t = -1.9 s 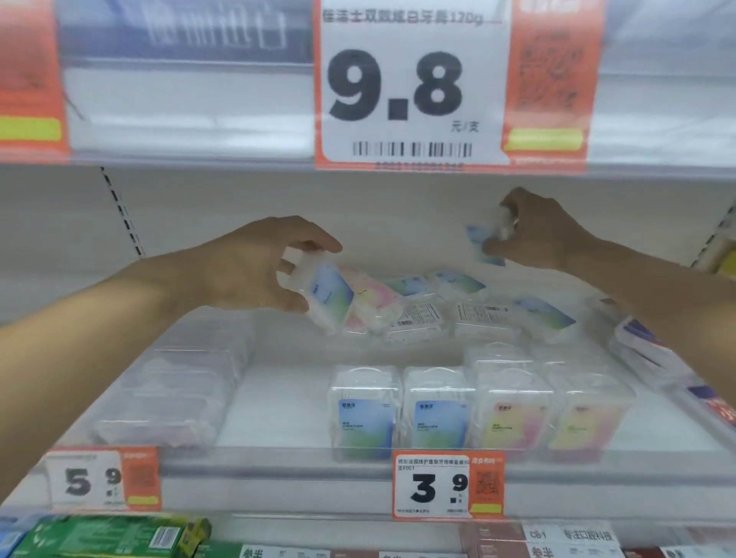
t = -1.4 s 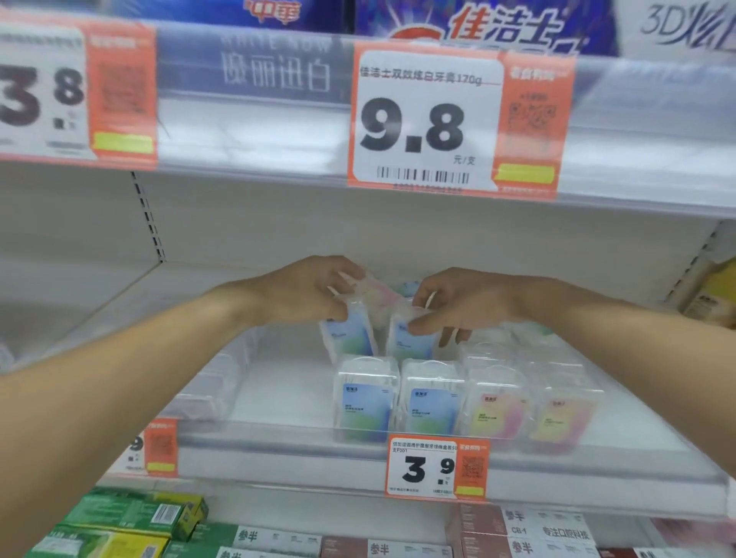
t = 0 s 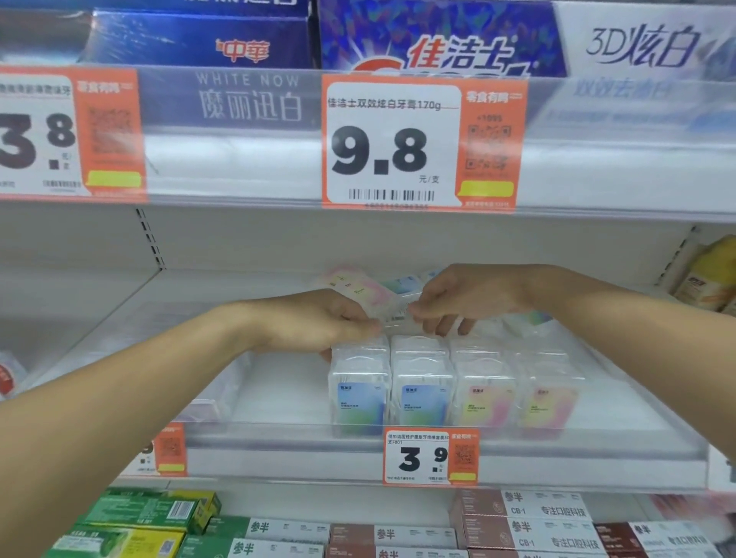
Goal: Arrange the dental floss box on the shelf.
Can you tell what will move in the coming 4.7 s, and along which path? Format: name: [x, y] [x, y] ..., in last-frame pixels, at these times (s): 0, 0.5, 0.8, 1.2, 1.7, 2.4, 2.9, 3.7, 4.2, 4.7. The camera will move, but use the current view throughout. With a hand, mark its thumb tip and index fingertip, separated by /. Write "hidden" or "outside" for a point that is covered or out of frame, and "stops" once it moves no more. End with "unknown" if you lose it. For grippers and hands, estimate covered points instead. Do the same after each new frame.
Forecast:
pink-label clear floss box: [373, 298] [367, 290] [371, 293] [399, 304] [447, 289] [534, 324] [530, 333] stops
pink-label clear floss box: hidden [346, 315] [346, 314] [348, 306] [365, 280] [460, 321] [473, 330] stops
blue-label clear floss box: [531, 321] [531, 321] [531, 321] [531, 321] [531, 321] hidden hidden [516, 311] [538, 308] [501, 277]
pink-label clear floss box: [474, 311] [474, 311] [474, 311] [474, 311] [474, 311] [474, 311] [474, 311] [474, 311] [469, 308] [427, 282]
left hand: [382, 327]/[378, 349] [379, 298]/[355, 277] [344, 298]/[339, 295] [359, 326]/[344, 303] [375, 287]/[362, 270] [476, 296]/[460, 305] [487, 321]/[480, 332] [459, 282]/[453, 291] [469, 320]/[467, 297] [418, 246]/[416, 271]
right hand: [408, 314]/[420, 327] [355, 323]/[367, 284] [387, 323]/[369, 260] [408, 345]/[406, 291] [445, 289]/[454, 277] [525, 311]/[520, 324] [517, 323]/[506, 331] [509, 303]/[510, 285] [526, 303]/[542, 277] [507, 267]/[521, 248]

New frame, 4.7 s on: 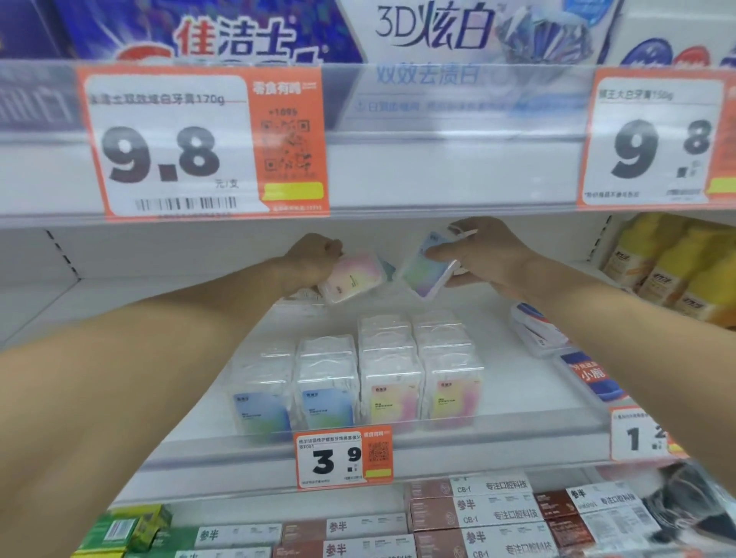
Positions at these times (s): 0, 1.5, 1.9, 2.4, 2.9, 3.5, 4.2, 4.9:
blue-label clear floss box: [427, 266] [432, 265] [334, 262] [333, 294] [333, 308] [332, 314] [336, 326] [340, 326]
pink-label clear floss box: [353, 276] [387, 306] stops
blue-label clear floss box: [301, 299] hidden [304, 295] [279, 296] [263, 316] [256, 308] [274, 330] [278, 331]
left hand: [342, 239]/[341, 266] [395, 292]/[392, 303] [295, 311]/[303, 274] [267, 267]/[261, 286] [296, 274]/[275, 286] [254, 319]/[269, 305] [287, 312]/[293, 335] [269, 282]/[276, 307]
right hand: [424, 257]/[443, 235] [428, 257]/[436, 245] [325, 253]/[334, 235] [322, 274]/[333, 260] [320, 299]/[328, 279] [303, 291]/[321, 294] [313, 318]/[326, 320] [336, 265]/[337, 275]

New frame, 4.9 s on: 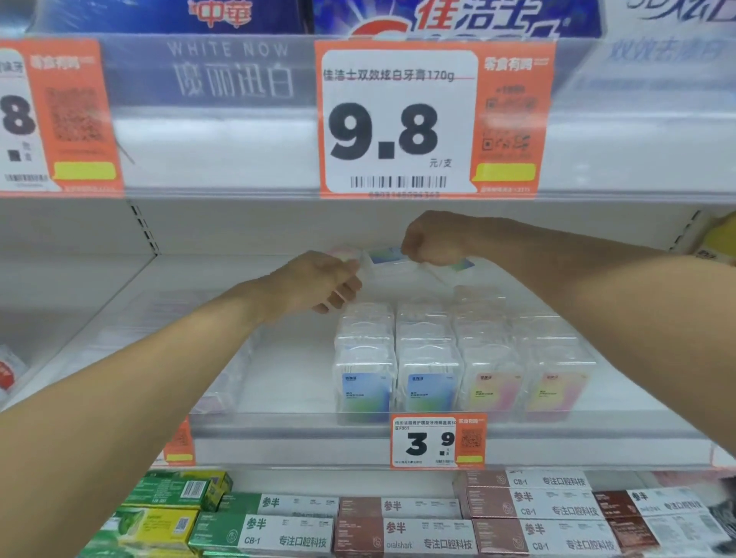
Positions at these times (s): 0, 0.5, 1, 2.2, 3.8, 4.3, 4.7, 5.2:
blue-label clear floss box: [388, 258] [379, 264] [370, 258] [359, 295] [368, 300] stops
blue-label clear floss box: [453, 267] [453, 267] [443, 259] [425, 291] [419, 296] stops
pink-label clear floss box: [348, 258] [348, 258] [348, 258] [348, 258] [341, 260] [397, 270] [447, 278] [520, 291]
left hand: [358, 265]/[361, 291] [370, 247]/[355, 233] [370, 249]/[362, 250] [375, 273]/[375, 287] [342, 262]/[317, 248] unknown
right hand: [417, 251]/[418, 262] [384, 285]/[388, 258] [436, 267]/[462, 254] [400, 275]/[404, 283] [375, 258]/[379, 255] unknown

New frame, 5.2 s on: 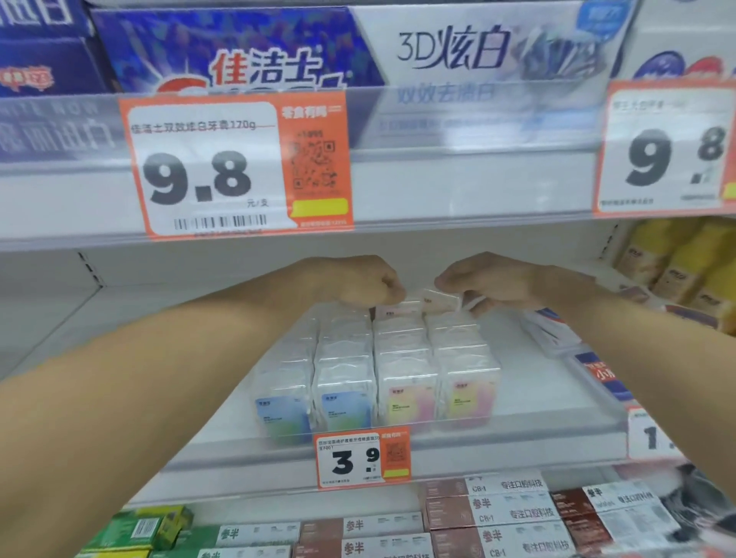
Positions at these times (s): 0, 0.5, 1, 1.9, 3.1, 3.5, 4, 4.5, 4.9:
red and blue floss box: [605, 376] [605, 376] [605, 376] [605, 376] [596, 353] [605, 372] [610, 369] [613, 366] [631, 374]
red and blue floss box: [654, 357] [654, 357] [654, 357] [654, 357] [617, 329] [682, 337] [661, 363] [662, 354] [668, 372]
left hand: [407, 295]/[397, 306] [402, 306]/[392, 316] [381, 276]/[363, 298] [311, 329]/[294, 293] [617, 373]/[593, 319] [607, 383]/[583, 358] [619, 382]/[581, 337] [618, 380]/[578, 338] [631, 387]/[607, 347]
right hand: [437, 284]/[435, 296] [439, 302]/[430, 307] [445, 279]/[435, 288] [443, 326]/[452, 288] [600, 349]/[614, 316] [685, 342]/[698, 316] [663, 349]/[658, 328] [685, 332]/[691, 327] [665, 371]/[687, 366]

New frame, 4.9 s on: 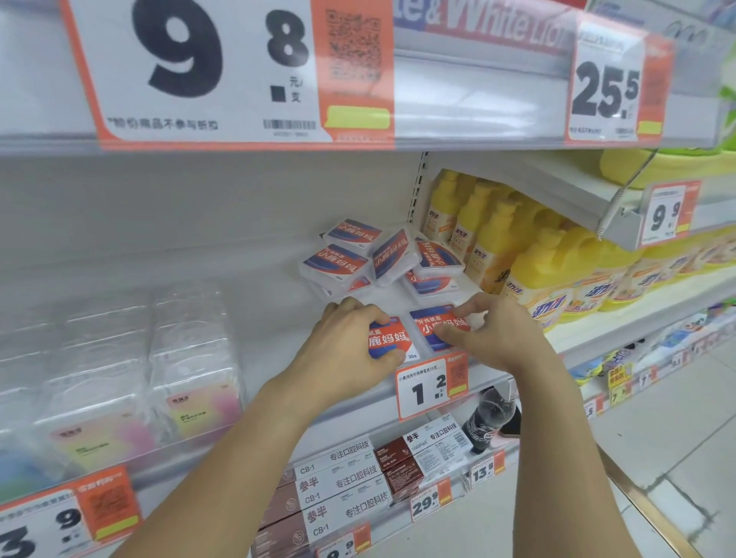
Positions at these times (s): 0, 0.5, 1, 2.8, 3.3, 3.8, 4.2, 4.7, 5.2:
red and blue floss box: [389, 341] [397, 342] [404, 330] [404, 330] [404, 330] [382, 345] stops
red and blue floss box: [440, 326] [442, 327] [456, 319] [456, 319] [456, 319] [456, 319] [456, 319] [438, 332] [436, 330]
red and blue floss box: [393, 254] [393, 254] [393, 254] [367, 270] [385, 282] [373, 292] [365, 299] stops
red and blue floss box: [436, 257] [436, 257] [445, 256] [443, 266] [443, 268] [435, 275] [422, 281] [414, 285] [413, 285]
left hand: [402, 349]/[388, 312] [408, 342]/[393, 313] [410, 317]/[389, 283] [364, 305]/[372, 255] [393, 310]/[382, 268] [375, 322]/[381, 268] [369, 338]/[376, 297] [379, 337]/[394, 301] [380, 324]/[384, 297]
right hand: [434, 326]/[452, 318] [436, 331]/[450, 315] [448, 275]/[462, 259] [439, 256]/[449, 246] [441, 261]/[460, 242] [418, 267]/[452, 258] [408, 290]/[432, 278] [407, 313]/[411, 284] [416, 319]/[418, 286]

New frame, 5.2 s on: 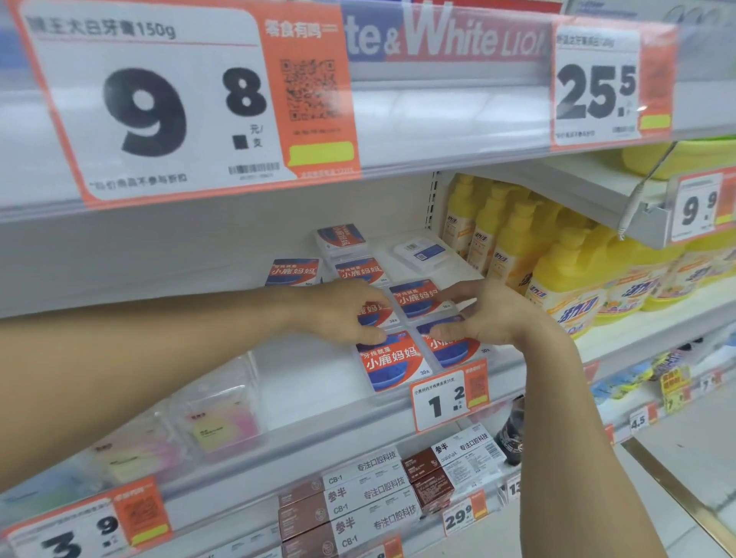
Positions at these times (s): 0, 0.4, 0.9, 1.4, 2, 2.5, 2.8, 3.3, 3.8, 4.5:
red and blue floss box: [293, 274] [293, 274] [298, 276] [334, 255] [381, 301] [376, 297] [371, 300] stops
red and blue floss box: [360, 272] [360, 272] [347, 267] [406, 241] [431, 288] [422, 287] stops
red and blue floss box: [305, 302] [305, 302] [305, 302] [305, 302] [305, 302] [305, 302] [305, 302] [300, 288] [333, 259] [381, 363]
red and blue floss box: [422, 253] [422, 253] [422, 253] [422, 253] [422, 253] [422, 253] [422, 253] [414, 241] [470, 275] [459, 341]
left hand: [393, 336]/[398, 308] [390, 333]/[392, 308] [301, 314]/[295, 257] [336, 299]/[336, 230] [396, 328]/[380, 297] [391, 321]/[377, 295] [390, 294]/[371, 277] [308, 318]/[296, 283] [339, 244]/[334, 214] [411, 397]/[367, 320]
right hand: [430, 329]/[434, 294] [425, 324]/[428, 294] [334, 283]/[363, 241] [421, 224]/[444, 207] [439, 287]/[452, 277] [430, 287]/[440, 275] [435, 269]/[453, 255] [408, 261]/[434, 233] [469, 290]/[475, 267] [440, 361]/[481, 310]

